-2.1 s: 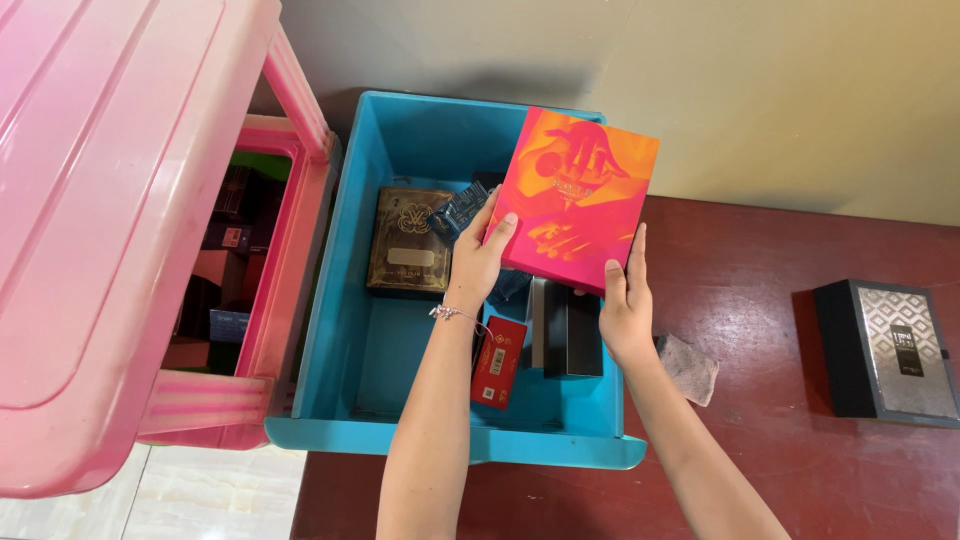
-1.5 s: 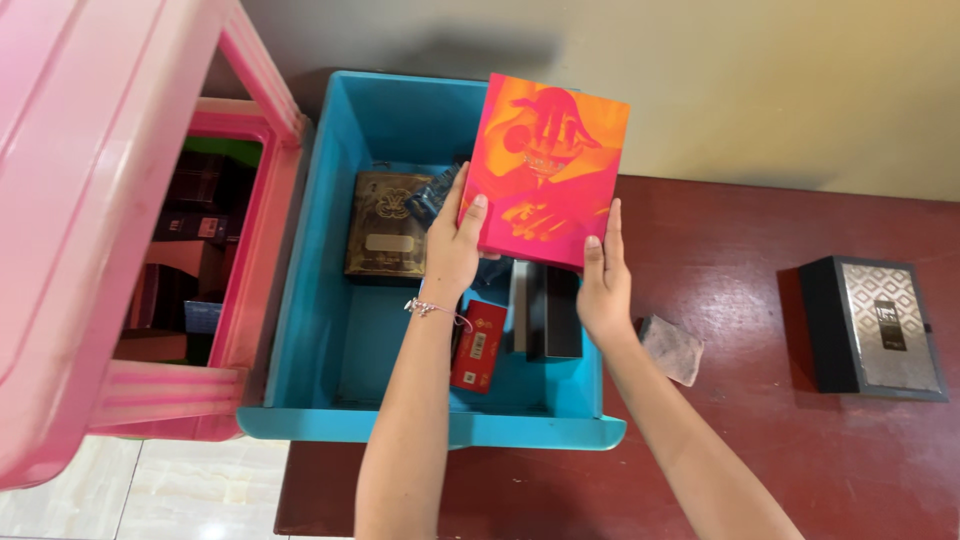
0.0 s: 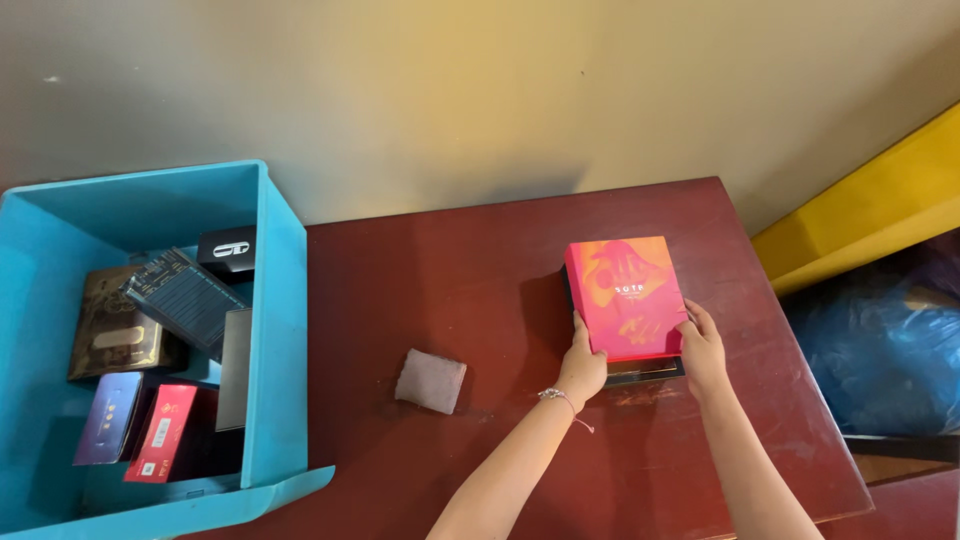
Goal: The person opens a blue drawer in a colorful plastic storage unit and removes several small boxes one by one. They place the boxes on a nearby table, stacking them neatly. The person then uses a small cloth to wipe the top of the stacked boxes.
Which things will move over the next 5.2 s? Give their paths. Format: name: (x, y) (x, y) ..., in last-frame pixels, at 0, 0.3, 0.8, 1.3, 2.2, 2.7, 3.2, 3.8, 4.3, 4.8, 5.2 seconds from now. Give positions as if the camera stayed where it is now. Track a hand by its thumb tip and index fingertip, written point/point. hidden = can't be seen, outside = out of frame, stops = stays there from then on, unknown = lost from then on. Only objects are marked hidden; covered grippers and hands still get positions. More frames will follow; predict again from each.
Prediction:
blue Island perfume box: (186, 301) (186, 301) (186, 301) (186, 301) (186, 301) (194, 298) (226, 304) (220, 299) (208, 290) (199, 278) (188, 266)
left hand: (601, 352)/(572, 311) (602, 353)/(573, 313) (520, 341)/(499, 286) (203, 336)/(188, 293) (218, 358)/(232, 355) (154, 321)/(172, 306) (169, 310)/(130, 285) (179, 331)/(144, 291) (182, 360)/(163, 309) (174, 323)/(151, 274) (141, 322)/(131, 275)
right hand: (682, 324)/(681, 302) (681, 323)/(682, 304) (543, 298)/(539, 268) (252, 353)/(224, 328) (227, 386)/(229, 366) (169, 383)/(181, 354) (213, 369)/(234, 330) (202, 330)/(246, 332) (208, 310)/(217, 299) (166, 318)/(205, 301) (157, 317)/(188, 298)

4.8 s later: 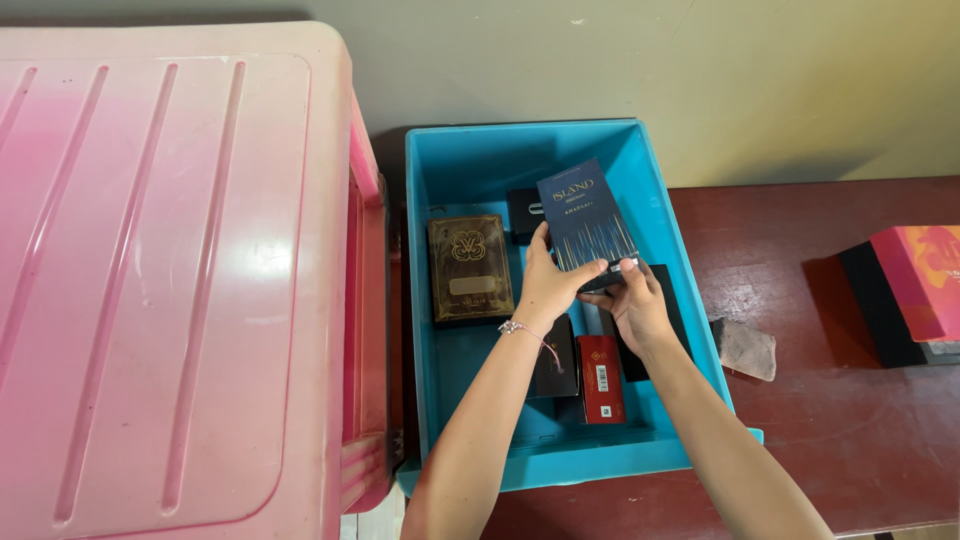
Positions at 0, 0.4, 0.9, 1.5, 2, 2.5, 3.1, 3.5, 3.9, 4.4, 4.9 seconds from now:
pink and orange box: (924, 282) (924, 282) (924, 282) (924, 282) (924, 282) (920, 281) (905, 275) (913, 276) (908, 266) stops
blue Island perfume box: (588, 224) (597, 210) (618, 201) (849, 205) (853, 294) (858, 304) (840, 305) (862, 298) stops
left hand: (608, 264)/(547, 216) (597, 259)/(528, 215) (629, 246)/(602, 222) (875, 258)/(789, 217) (869, 324)/(813, 296) (866, 335)/(819, 308) (846, 347)/(800, 313) (869, 342)/(832, 309) (904, 313)/(890, 281) (769, 276)/(763, 239) (516, 260)/(502, 238)
right hand: (626, 257)/(607, 246) (627, 254)/(609, 241) (662, 243)/(629, 232) (916, 263)/(893, 240) (906, 336)/(931, 311) (942, 356)/outside (923, 365)/outside (945, 360)/outside (902, 309)/(937, 264) (743, 298)/(758, 249) (561, 296)/(564, 255)

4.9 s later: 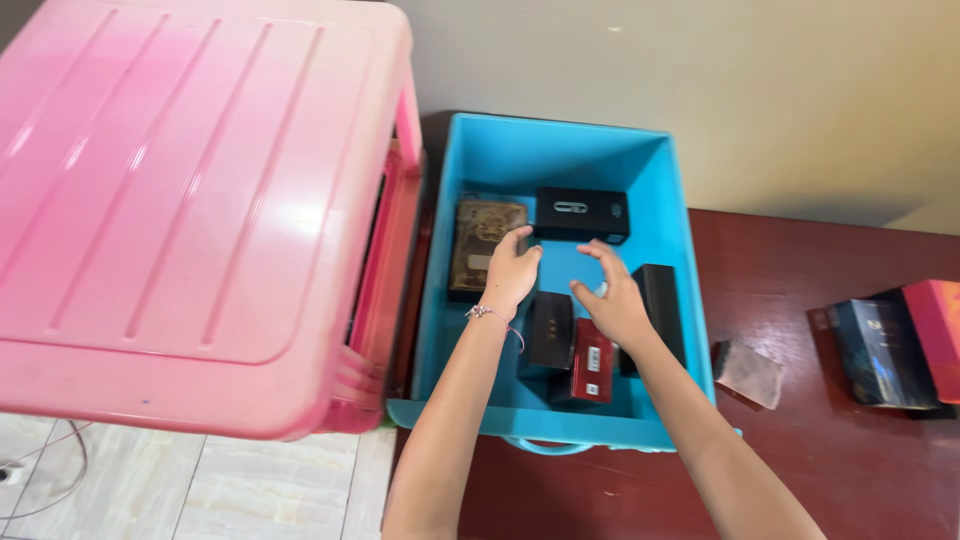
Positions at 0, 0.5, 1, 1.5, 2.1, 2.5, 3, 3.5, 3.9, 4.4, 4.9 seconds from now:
brown and gold box: (483, 240) (488, 246) (517, 248) (515, 249) (521, 246) (522, 227) (554, 209) (567, 210) (573, 209) (578, 203) (594, 203)
left hand: (537, 247)/(529, 227) (502, 259)/(461, 241) (527, 281)/(488, 271) (533, 287)/(481, 269) (513, 254)/(486, 249) (512, 245)/(483, 228) (526, 244)/(505, 210) (520, 220)/(512, 207) (526, 218)/(509, 196) (529, 221)/(518, 199) (559, 235)/(516, 199)
right hand: (573, 286)/(582, 249) (546, 293)/(542, 288) (547, 299)/(569, 271) (544, 292)/(567, 269) (555, 271)/(569, 264) (567, 241)/(580, 236) (588, 245)/(600, 214) (597, 261)/(609, 217) (602, 264)/(614, 212) (611, 260)/(621, 212) (650, 246)/(642, 202)

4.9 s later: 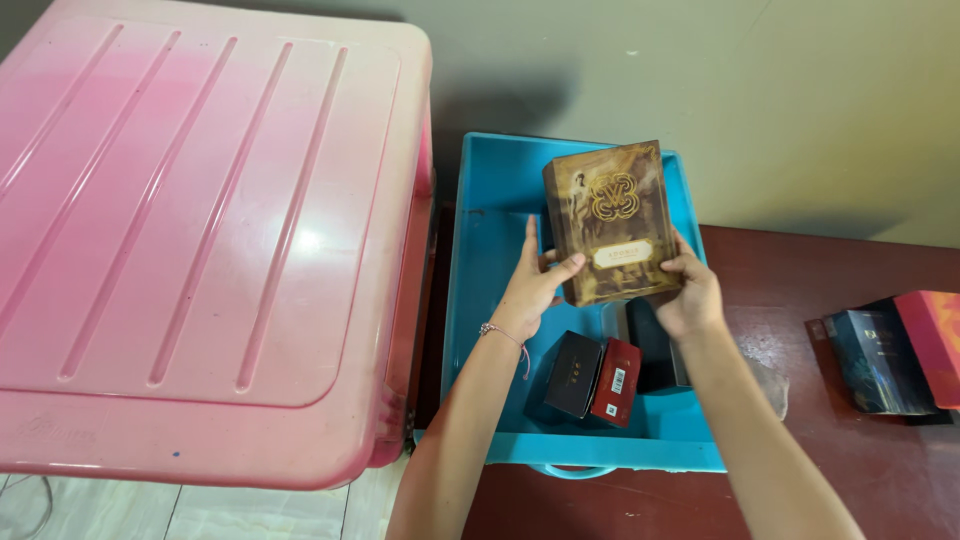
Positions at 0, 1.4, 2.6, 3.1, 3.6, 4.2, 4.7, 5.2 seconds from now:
brown and gold box: (612, 222) outside outside outside outside outside stops
left hand: (582, 257)/(531, 220) outside outside outside outside outside outside (913, 419)/(913, 367)
right hand: (669, 263)/(656, 218) outside outside outside outside outside outside (878, 341)/(869, 322)

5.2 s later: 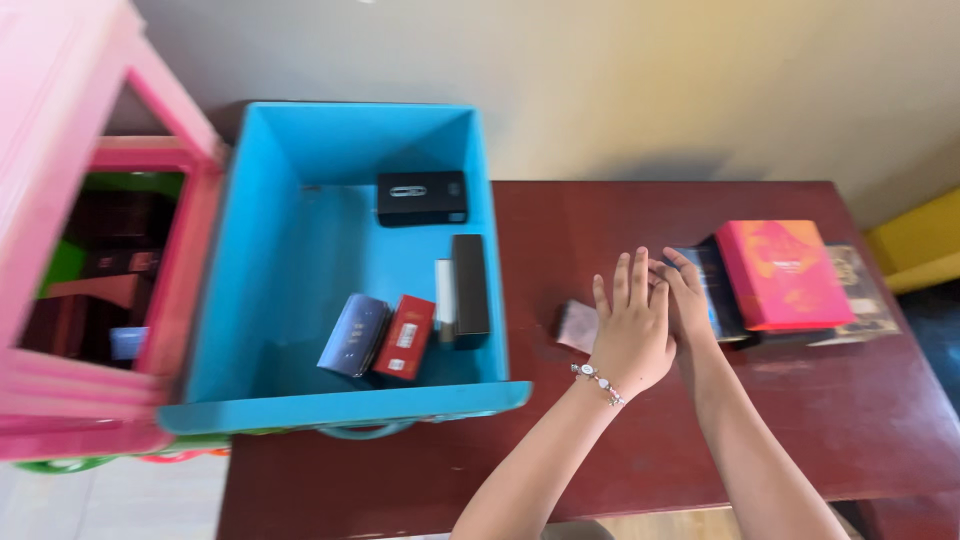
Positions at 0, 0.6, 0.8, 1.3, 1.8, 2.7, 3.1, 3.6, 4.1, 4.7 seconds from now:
black box with silver pattern: (470, 288) (479, 289) (468, 289) (466, 283) (462, 252) (441, 237) (459, 215) (446, 219) (594, 220) (718, 275)
left hand: (664, 334)/(657, 285) (474, 305)/(474, 262) (459, 314)/(461, 277) (448, 294)/(454, 275) (435, 258)/(429, 234) (411, 260)/(430, 237) (410, 237)/(380, 182) (427, 251)/(399, 192) (576, 271)/(529, 201) (712, 296)/(663, 257)
right hand: (665, 268)/(666, 253) (508, 260)/(521, 237) (464, 285)/(480, 242) (467, 305)/(465, 257) (472, 266)/(505, 236) (495, 245)/(477, 248) (473, 259)/(504, 220) (461, 271)/(485, 219) (624, 275)/(639, 226) (791, 296)/(789, 275)

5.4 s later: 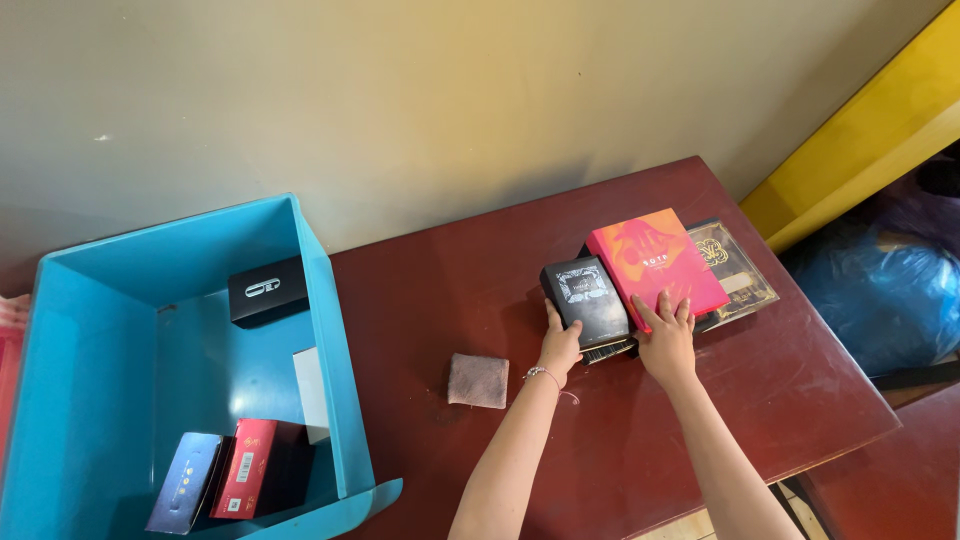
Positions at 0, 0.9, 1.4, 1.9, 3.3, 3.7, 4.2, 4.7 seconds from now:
navy box with gold lettering: (187, 483) (187, 483) (187, 483) (184, 456) (128, 382) (133, 364) (170, 340) (178, 342)
left hand: (579, 322)/(547, 298) (508, 310)/(492, 276) (264, 391)/(245, 337) (234, 432)/(231, 372) (151, 345)/(199, 332) (145, 360)/(172, 342) (201, 380)/(207, 332) (229, 390)/(215, 336)
right hand: (639, 334)/(635, 295) (543, 320)/(516, 296) (327, 373)/(300, 354) (220, 447)/(193, 417) (223, 403)/(218, 367) (233, 408)/(213, 372) (230, 379)/(282, 317) (243, 382)/(270, 316)

